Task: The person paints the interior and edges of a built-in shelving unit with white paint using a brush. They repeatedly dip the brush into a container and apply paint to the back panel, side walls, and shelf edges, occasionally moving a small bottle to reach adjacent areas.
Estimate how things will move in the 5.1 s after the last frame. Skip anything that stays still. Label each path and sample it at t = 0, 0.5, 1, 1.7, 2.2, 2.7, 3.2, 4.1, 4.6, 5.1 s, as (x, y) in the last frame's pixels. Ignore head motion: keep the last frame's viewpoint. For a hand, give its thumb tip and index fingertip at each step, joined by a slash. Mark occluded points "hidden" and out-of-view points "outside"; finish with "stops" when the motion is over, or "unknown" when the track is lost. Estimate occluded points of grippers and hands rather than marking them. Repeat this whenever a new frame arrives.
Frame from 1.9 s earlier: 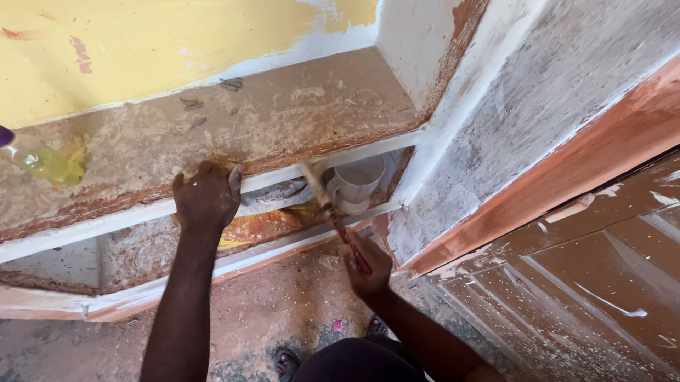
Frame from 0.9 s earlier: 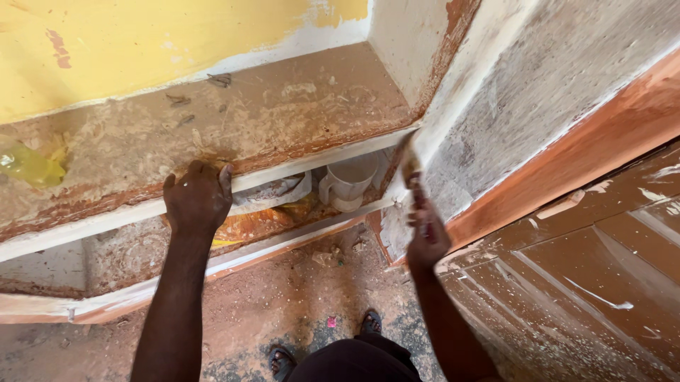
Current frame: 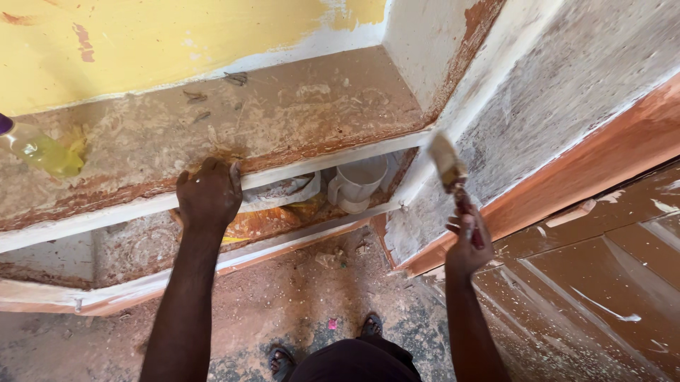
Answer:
paintbrush with dark red handle: (459, 191) (387, 198) (399, 193) (441, 167) (440, 174) (430, 171) (409, 193) (418, 196) (341, 216) (422, 187)
right hand: (465, 217)/(466, 207) (390, 225)/(393, 214) (418, 220)/(415, 211) (448, 200)/(455, 190) (443, 210)/(451, 198) (434, 205)/(439, 193) (425, 223)/(427, 214) (428, 229)/(430, 221) (355, 248)/(358, 235) (442, 210)/(441, 200)

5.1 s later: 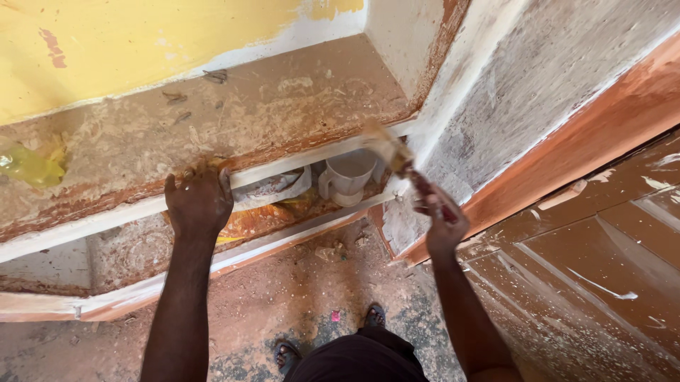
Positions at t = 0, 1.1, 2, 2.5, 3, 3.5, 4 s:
paintbrush with dark red handle: (412, 175) (426, 183) (380, 197) (372, 201) (390, 186) (358, 167) (353, 165)
left hand: (224, 170)/(207, 168) (223, 173)/(203, 162) (222, 173)/(208, 168) (221, 173)/(205, 165) (279, 206)/(258, 181) (337, 218)/(323, 196) (341, 204)/(323, 177)
right hand: (433, 197)/(432, 188) (428, 215)/(428, 209) (396, 222)/(395, 209) (387, 223)/(386, 210) (412, 195)/(405, 187) (361, 156)/(358, 154) (346, 161)/(351, 155)

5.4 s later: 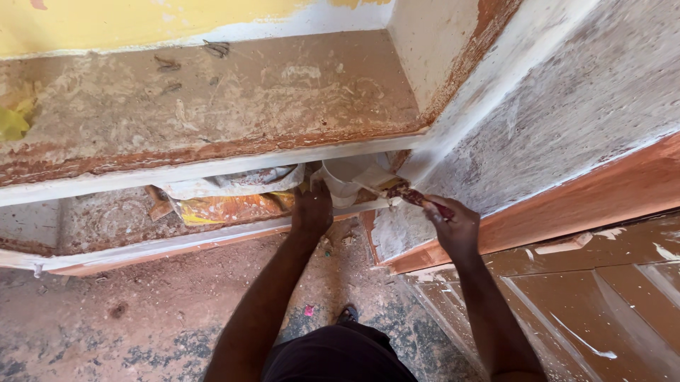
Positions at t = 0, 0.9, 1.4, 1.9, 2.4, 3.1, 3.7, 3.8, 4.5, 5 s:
paintbrush with dark red handle: (404, 192) (385, 178) (394, 191) (414, 192) (370, 200) (299, 209) (161, 217) (97, 237) (225, 217) (207, 208)
left hand: (324, 203)/(318, 179) (327, 203)/(321, 178) (327, 203)/(320, 179) (327, 203)/(320, 177) (383, 226)/(377, 198) (300, 226)/(301, 220) (161, 227)/(162, 217) (99, 250)/(99, 239) (235, 226)/(236, 217) (203, 220)/(205, 212)
right hand: (428, 205)/(429, 196) (418, 188)/(413, 199) (428, 205)/(419, 204) (447, 213)/(438, 206) (380, 229)/(383, 211) (331, 256)/(335, 222) (291, 221)/(288, 193) (278, 222)/(275, 195) (301, 213)/(304, 195) (282, 212)/(284, 192)

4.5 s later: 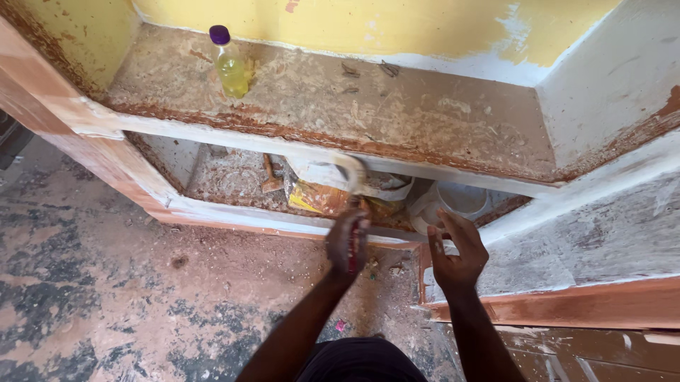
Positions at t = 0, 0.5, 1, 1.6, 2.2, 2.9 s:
paintbrush with dark red handle: (354, 210) (332, 198) (161, 187) (296, 200) (123, 162) (213, 168)
left hand: (361, 220)/(362, 213) (326, 207)/(329, 201) (176, 191)/(173, 184) (297, 210)/(300, 203) (120, 161)/(117, 155) (218, 175)/(223, 167)
right hand: (430, 226)/(439, 212) (415, 220)/(423, 204) (394, 219)/(401, 203) (394, 227)/(400, 213) (342, 221)/(346, 203) (302, 217)/(310, 192)

